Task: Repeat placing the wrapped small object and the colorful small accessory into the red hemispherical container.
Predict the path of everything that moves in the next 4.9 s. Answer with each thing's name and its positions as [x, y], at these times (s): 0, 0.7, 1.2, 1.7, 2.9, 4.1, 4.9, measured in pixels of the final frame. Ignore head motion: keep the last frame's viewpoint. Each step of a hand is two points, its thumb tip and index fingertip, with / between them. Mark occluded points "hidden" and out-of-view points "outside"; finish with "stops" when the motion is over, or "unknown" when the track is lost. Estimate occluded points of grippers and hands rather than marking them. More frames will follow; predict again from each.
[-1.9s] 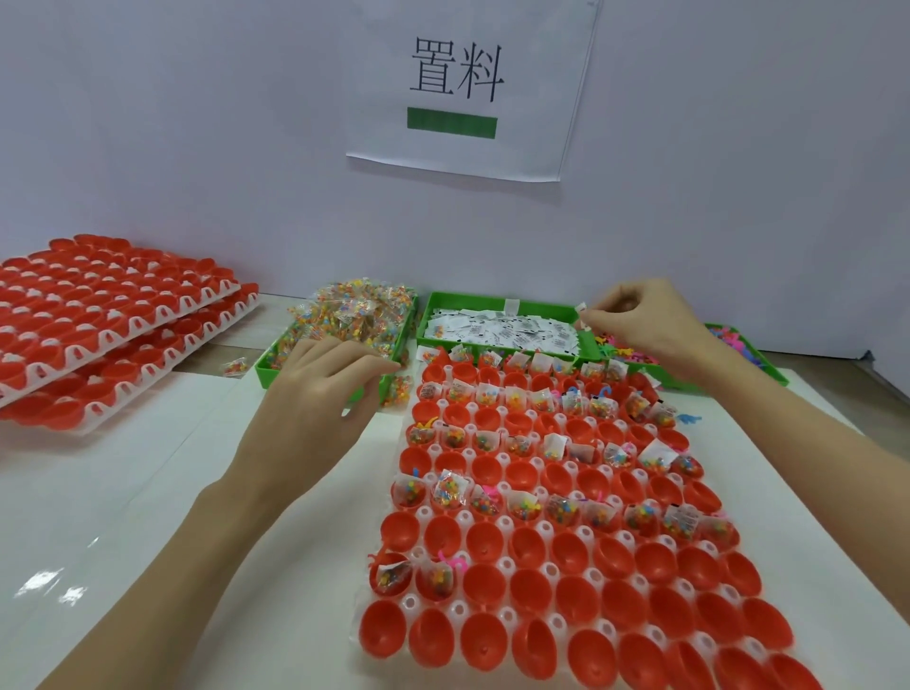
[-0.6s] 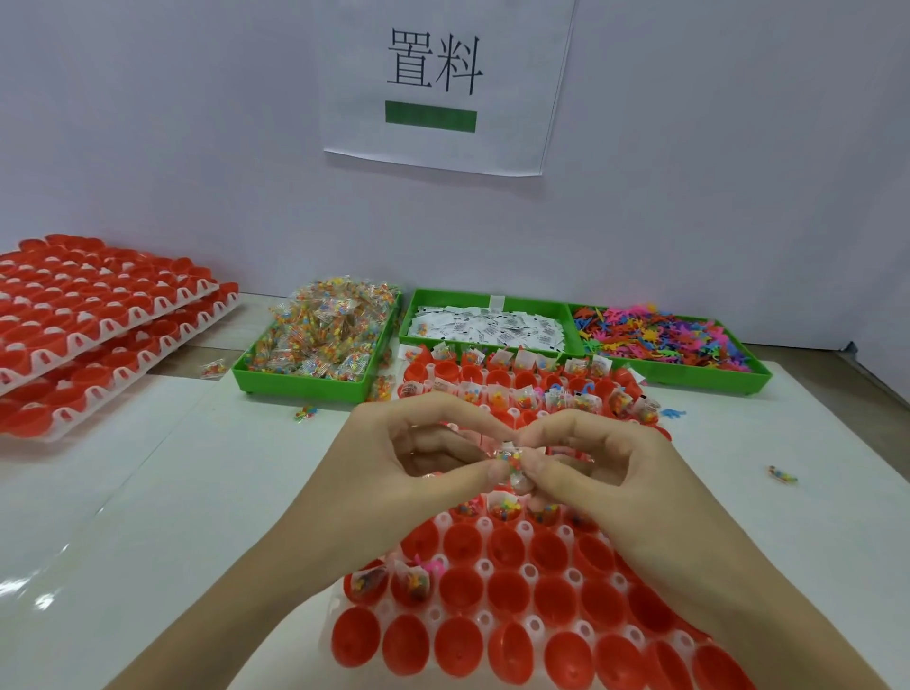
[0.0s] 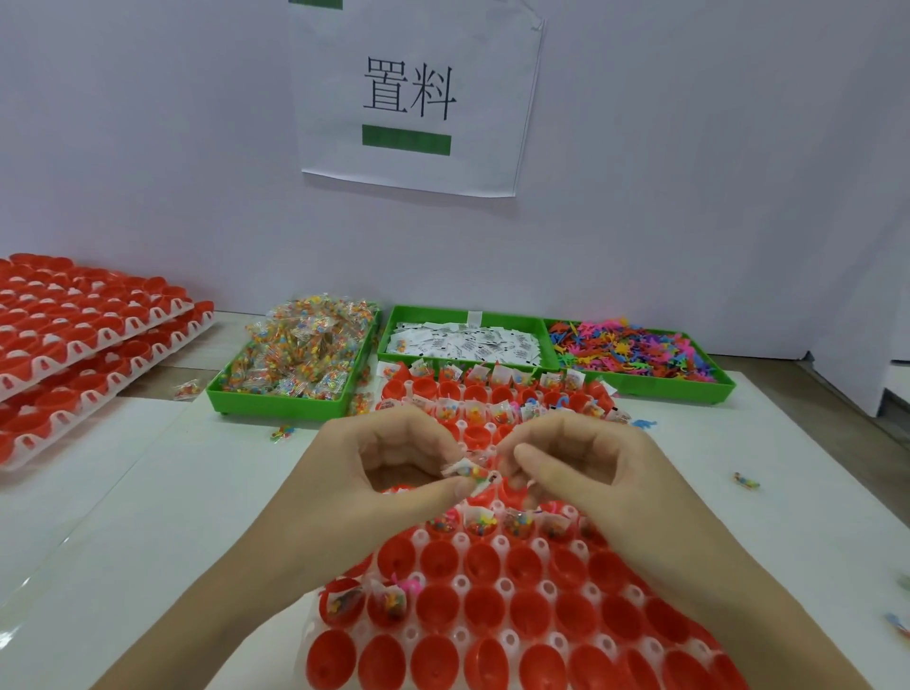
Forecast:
clear-wrapped small colorful packet: [476, 479] [452, 456] [436, 447] [466, 488] [436, 599] stops
small white paper slip: [459, 468] [447, 470] [433, 435] [455, 472] [437, 588] stops
small orange-red plastic accessory: hidden hidden [598, 354] [502, 443] [445, 594] hidden hidden
left hand: [469, 490]/[456, 471] [439, 474]/[440, 455] [428, 449]/[431, 435] [457, 496]/[454, 465] [434, 584]/[423, 544] [374, 408]/[376, 404] [291, 389]/[288, 366]
right hand: [516, 451]/[500, 453] [607, 344]/[592, 340] [608, 342]/[614, 347] [511, 437]/[506, 436] [445, 600]/[447, 586] [502, 497]/[486, 521] [533, 457]/[513, 466]

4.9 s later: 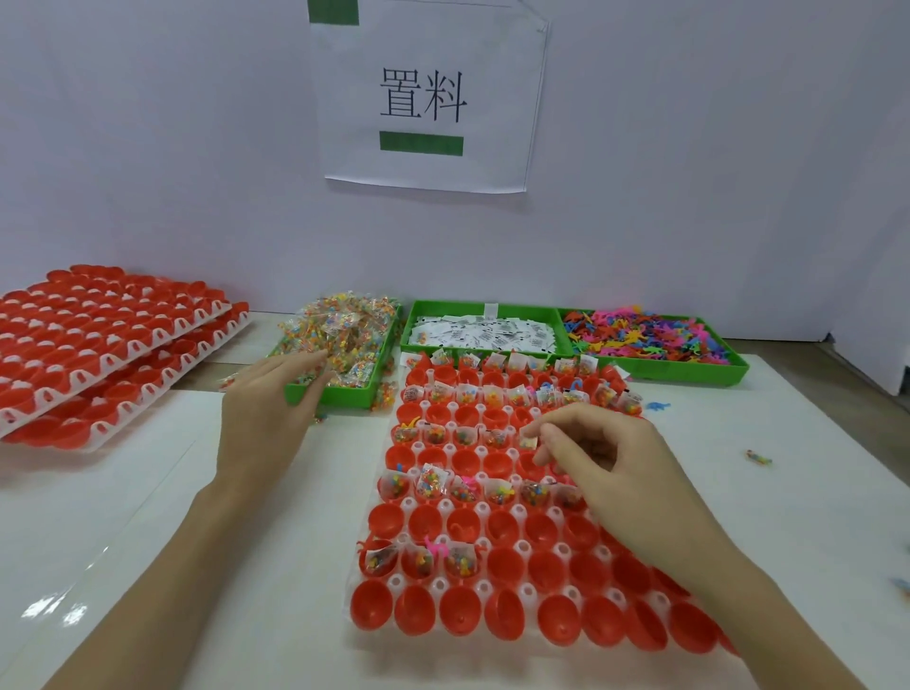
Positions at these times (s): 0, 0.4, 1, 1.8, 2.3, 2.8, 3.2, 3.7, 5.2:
clear-wrapped small colorful packet: [326, 364] [365, 370] [385, 386] [475, 435] [492, 469] [494, 459] [462, 427] [462, 423] [509, 480]
small white paper slip: hidden hidden [485, 312] [487, 441] [495, 472] [491, 444] [457, 414] [457, 412] [511, 462]
small red plastic accessory: hidden hidden hidden hidden hidden hidden hidden [638, 345] [532, 466]
left hand: [325, 377]/[321, 356] [360, 386]/[372, 360] [371, 390]/[381, 375] [473, 447]/[466, 429] [507, 487]/[500, 442] [481, 458]/[480, 445] [457, 424]/[451, 418] [456, 423]/[451, 417] [505, 471]/[504, 458]
right hand: [545, 431]/[526, 438] [533, 324]/[524, 327] [500, 329]/[503, 338] [491, 435]/[483, 453] [504, 471]/[485, 479] [533, 429]/[509, 455] [633, 328]/[620, 331] [643, 355]/[644, 353] [529, 479]/[527, 478]

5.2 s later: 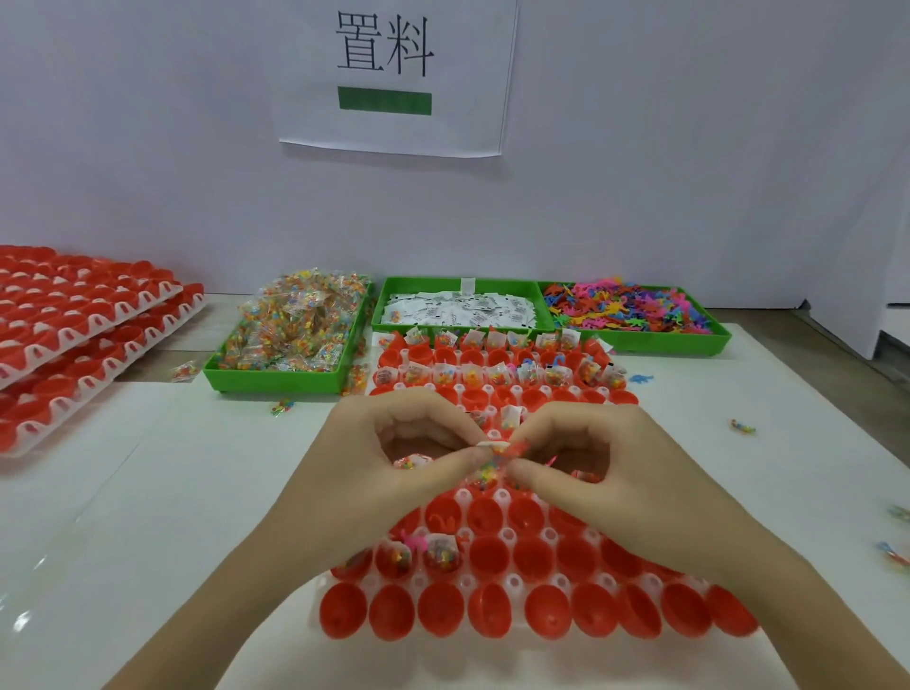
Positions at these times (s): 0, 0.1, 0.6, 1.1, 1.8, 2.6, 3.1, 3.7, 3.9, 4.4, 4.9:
clear-wrapped small colorful packet: [491, 467] [488, 469] [492, 516] [492, 511] [493, 562] [488, 556] stops
small white paper slip: [492, 447] [491, 449] [495, 502] [493, 486] [494, 546] [488, 540] stops
small red plastic accessory: [515, 450] [510, 436] [508, 483] [508, 484] [501, 551] [504, 547] [508, 537] stops
clear-wrapped small colorful packet: hidden hidden hidden hidden hidden hidden hidden hidden [298, 355] [314, 345] [326, 360]
left hand: [486, 458]/[485, 443] [487, 461]/[482, 447] [494, 505]/[489, 497] [489, 496]/[485, 477] [494, 554]/[480, 539] [492, 536]/[483, 526] [302, 388]/[310, 360] [295, 386]/[297, 375] [294, 373]/[293, 368] [306, 354]/[316, 335] [315, 363]/[333, 351]
right hand: [512, 465]/[510, 464] [523, 451]/[518, 451] [520, 500]/[518, 503] [498, 498]/[507, 502] [501, 557]/[503, 553] [504, 511]/[510, 509] [544, 428]/[530, 461] [563, 403]/[552, 441] [566, 402]/[553, 437] [528, 301]/[522, 300] [509, 323]/[519, 320]

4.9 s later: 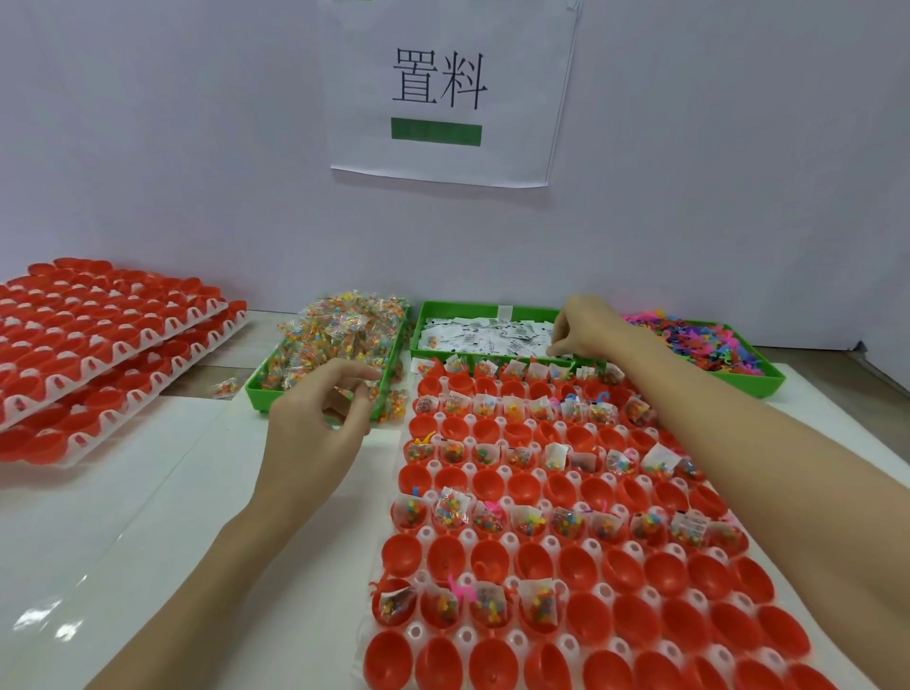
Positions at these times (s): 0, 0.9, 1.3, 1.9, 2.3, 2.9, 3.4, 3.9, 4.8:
clear-wrapped small colorful packet: [371, 387] [419, 391] [522, 452] [551, 476] [542, 467] [586, 508] [552, 480] [525, 461] [552, 478]
small white paper slip: [552, 350] [585, 401] [563, 477] [561, 469] [551, 464] [590, 515] [555, 481] [527, 464] [551, 476]
left hand: [360, 389]/[379, 378] [412, 400]/[435, 389] [512, 459]/[522, 421] [538, 496]/[540, 462] [536, 494]/[534, 438] [579, 513]/[573, 472] [548, 498]/[566, 459] [523, 482]/[538, 450] [557, 497]/[549, 464]
right hand: [548, 353]/[559, 351] [583, 403]/[594, 411] [551, 482]/[553, 469] [558, 456]/[557, 437] [538, 483]/[540, 440] [591, 499]/[580, 485] [656, 366]/[644, 363] [635, 359]/[640, 356] [645, 394]/[620, 387]

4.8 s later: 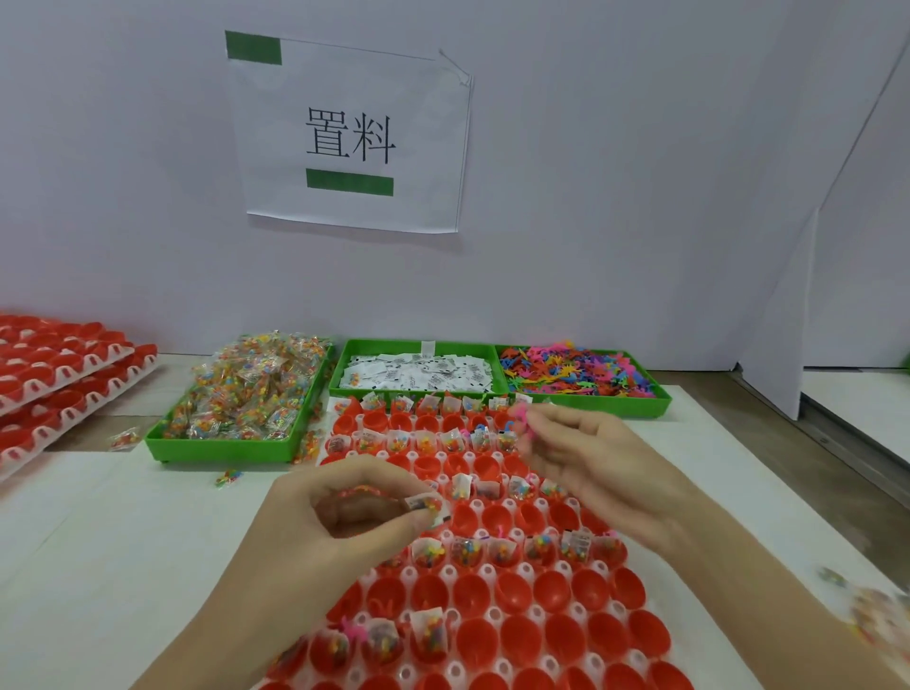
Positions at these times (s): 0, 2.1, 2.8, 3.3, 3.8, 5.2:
clear-wrapped small colorful packet: [429, 509] [479, 643] [475, 633] stops
small white paper slip: [428, 508] [480, 628] stops
small pink plastic accessory: [519, 417] [483, 622] [480, 613] stops
clear-wrapped small colorful packet: hidden hidden hidden [269, 427] [274, 407] [341, 449]
left hand: [433, 528]/[429, 496] [485, 641]/[470, 605] [286, 462]/[281, 421] [245, 454]/[265, 434] [283, 424]/[276, 396] [341, 467]/[347, 450]
right hand: [529, 423]/[509, 417] [487, 621]/[484, 626] [507, 545]/[492, 565] [520, 500]/[512, 531] [533, 437]/[513, 437] [483, 372]/[488, 375]

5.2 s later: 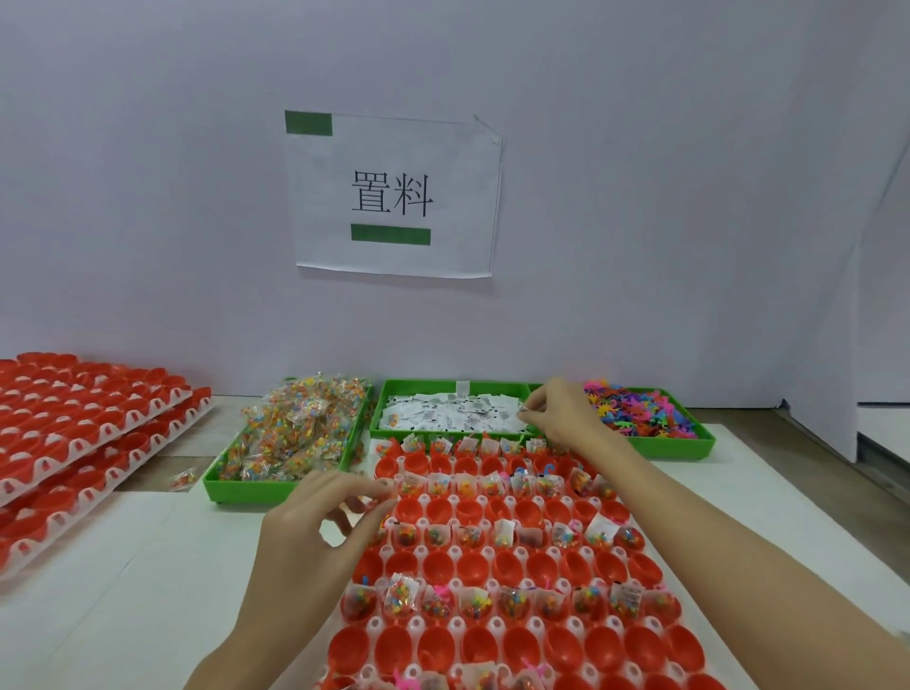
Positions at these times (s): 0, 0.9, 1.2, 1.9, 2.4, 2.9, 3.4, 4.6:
clear-wrapped small colorful packet: [390, 494] [476, 543] [487, 575] [475, 558] [460, 546] [457, 545] [450, 534] [450, 544]
small white paper slip: [523, 408] [499, 540] [494, 554] [463, 544] [448, 538] [446, 538] [437, 528] [440, 537]
left hand: [389, 512]/[395, 495] [465, 561]/[472, 537] [477, 582]/[481, 516] [464, 569]/[468, 541] [445, 562]/[449, 537] [442, 561]/[446, 534] [440, 547]/[440, 530] [441, 557]/[441, 541]
right hand: [520, 412]/[525, 414] [485, 553]/[482, 548] [485, 566]/[482, 562] [584, 497]/[540, 497] [604, 413]/[595, 413] [609, 405]/[623, 414] [616, 412]/[616, 406] [608, 415]/[596, 402]

